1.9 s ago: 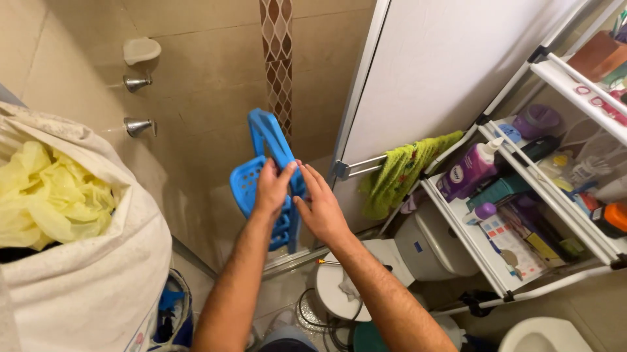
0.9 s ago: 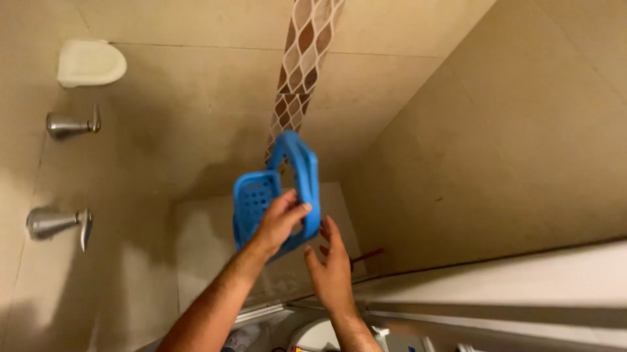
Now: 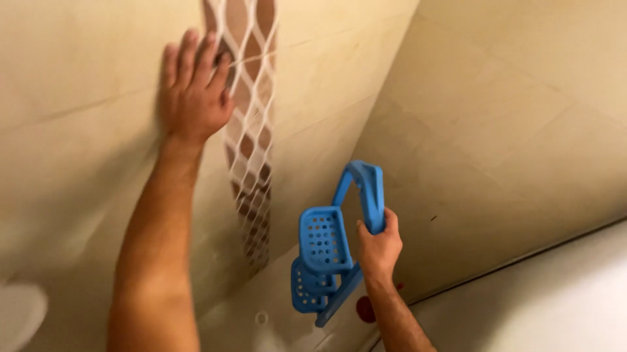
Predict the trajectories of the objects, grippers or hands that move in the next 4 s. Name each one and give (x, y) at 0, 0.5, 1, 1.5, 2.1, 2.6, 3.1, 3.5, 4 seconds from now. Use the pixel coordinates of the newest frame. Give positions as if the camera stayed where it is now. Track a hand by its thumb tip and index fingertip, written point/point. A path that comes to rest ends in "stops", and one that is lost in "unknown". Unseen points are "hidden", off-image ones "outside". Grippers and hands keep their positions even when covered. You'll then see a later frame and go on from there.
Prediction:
blue plastic shower caddy: (335, 244) (390, 163) (496, 121) (548, 98) (612, 69) outside outside outside outside
left hand: (219, 91)/(220, 56) (226, 93)/(226, 60) (231, 98)/(234, 68) (267, 82)/(260, 53) (292, 37)/(294, 5) (288, 54)/(290, 22) (288, 52)/(289, 20) (286, 56)/(288, 23) (294, 55)/(296, 22)
right hand: (362, 220)/(382, 209) (443, 110)/(466, 88) outside outside outside outside outside outside outside

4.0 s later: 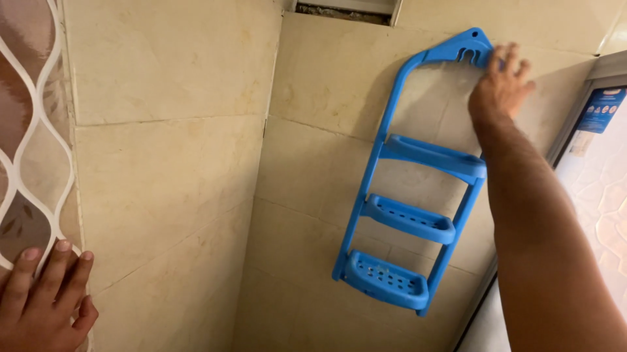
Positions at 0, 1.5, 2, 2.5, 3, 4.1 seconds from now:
left hand: (86, 298)/(84, 259) (52, 305)/(50, 262) (44, 314)/(46, 273) outside/(88, 338) outside outside
right hand: (486, 87)/(499, 49) (167, 259)/(180, 215) outside/(161, 345) outside outside outside

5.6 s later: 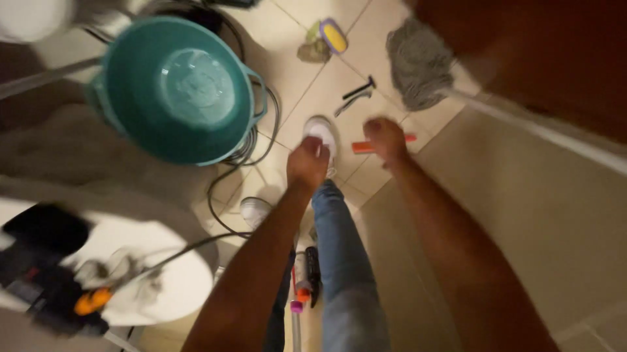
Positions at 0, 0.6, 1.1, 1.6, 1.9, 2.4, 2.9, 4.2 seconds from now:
purple and yellow scrub brush: (333, 36) (341, 41) (348, 45) (348, 49) (350, 63) (379, 173) outside outside
worn yellow-brown sponge: (312, 52) (324, 51) (326, 49) (331, 43) (329, 58) (337, 192) hidden outside
small yellow-green soap sliver: (312, 33) hidden hidden hidden hidden (330, 196) hidden outside
left hand: (326, 145)/(318, 140) (325, 60)/(307, 42) (327, 65)/(317, 42) (326, 56)/(319, 36) (329, 71)/(321, 55) (337, 179)/(328, 174) outside outside
right hand: (367, 126)/(370, 134) (336, 54)/(345, 53) (341, 56)/(351, 50) (340, 61)/(351, 56) (341, 72)/(351, 67) (360, 156)/(366, 147) outside outside

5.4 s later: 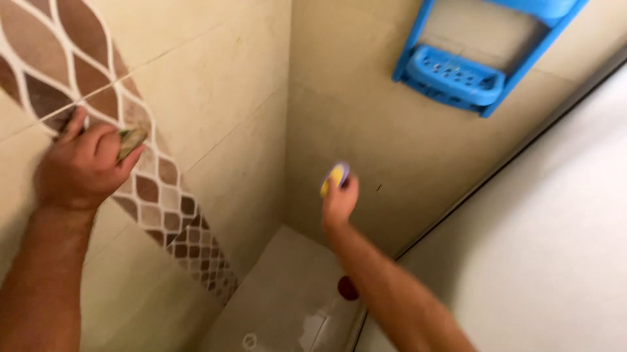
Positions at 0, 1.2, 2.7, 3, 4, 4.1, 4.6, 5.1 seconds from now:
purple and yellow scrub brush: (335, 180) (422, 57) (431, 61) stops
worn yellow-brown sponge: (132, 140) (152, 172) (311, 164) (416, 67) (459, 70) (458, 69) (461, 75) (461, 75)
small yellow-green soap sliver: (125, 145) (145, 182) (298, 170) (335, 167) (380, 173) (372, 175) (357, 148) (441, 65)
left hand: (138, 151)/(114, 138) (163, 173)/(139, 171) (311, 165)/(301, 156) (342, 175)/(337, 168) (376, 178)/(380, 177) (369, 179)/(374, 179) (353, 157)/(357, 147) (371, 146)/(375, 133)
right hand: (330, 176)/(339, 171) (417, 53)/(429, 60) (306, 151)/(310, 150) (398, 74)/(436, 50) (459, 70)/(471, 67) (461, 68)/(468, 66) (344, 138)/(345, 142) (456, 63)/(454, 61)

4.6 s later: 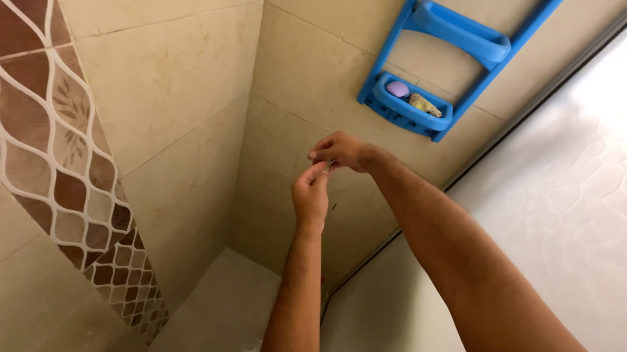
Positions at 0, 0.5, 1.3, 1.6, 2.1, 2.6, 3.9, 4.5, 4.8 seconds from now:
small yellow-green soap sliver: (326, 164) (401, 95) (436, 106) (436, 106) (436, 106) (436, 106) hidden hidden hidden
left hand: (323, 172)/(326, 163) (342, 162)/(344, 150) (271, 263)/(273, 255) outside/(256, 345) outside outside outside outside outside
right hand: (314, 154)/(313, 158) (413, 95)/(412, 94) (261, 209)/(260, 210) (259, 319)/(257, 316) outside outside outside outside outside

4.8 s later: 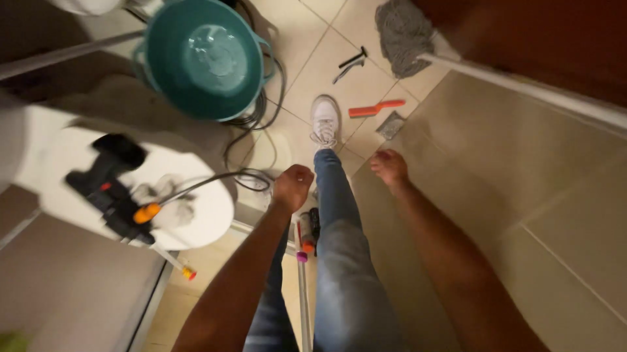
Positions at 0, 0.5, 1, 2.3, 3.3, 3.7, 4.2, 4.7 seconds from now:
orange foot file: (376, 109) (376, 109) (376, 109) (329, 92) (311, 106) (322, 153) (154, 301) outside
gray pumice block: (391, 125) (391, 125) (388, 122) (339, 100) (320, 117) (323, 186) outside outside
pair of disposable razors: (350, 65) (350, 65) (350, 65) (350, 65) (356, 80) (360, 128) outside outside
left hand: (312, 173)/(308, 171) (338, 130)/(335, 132) (337, 132)/(335, 134) (341, 106)/(339, 100) (321, 126)/(319, 122) (323, 204)/(321, 193) outside outside
right hand: (379, 150)/(377, 152) (390, 128)/(401, 124) (379, 120)/(396, 119) (338, 102)/(332, 103) (349, 86)/(349, 88) (356, 140)/(367, 147) outside outside

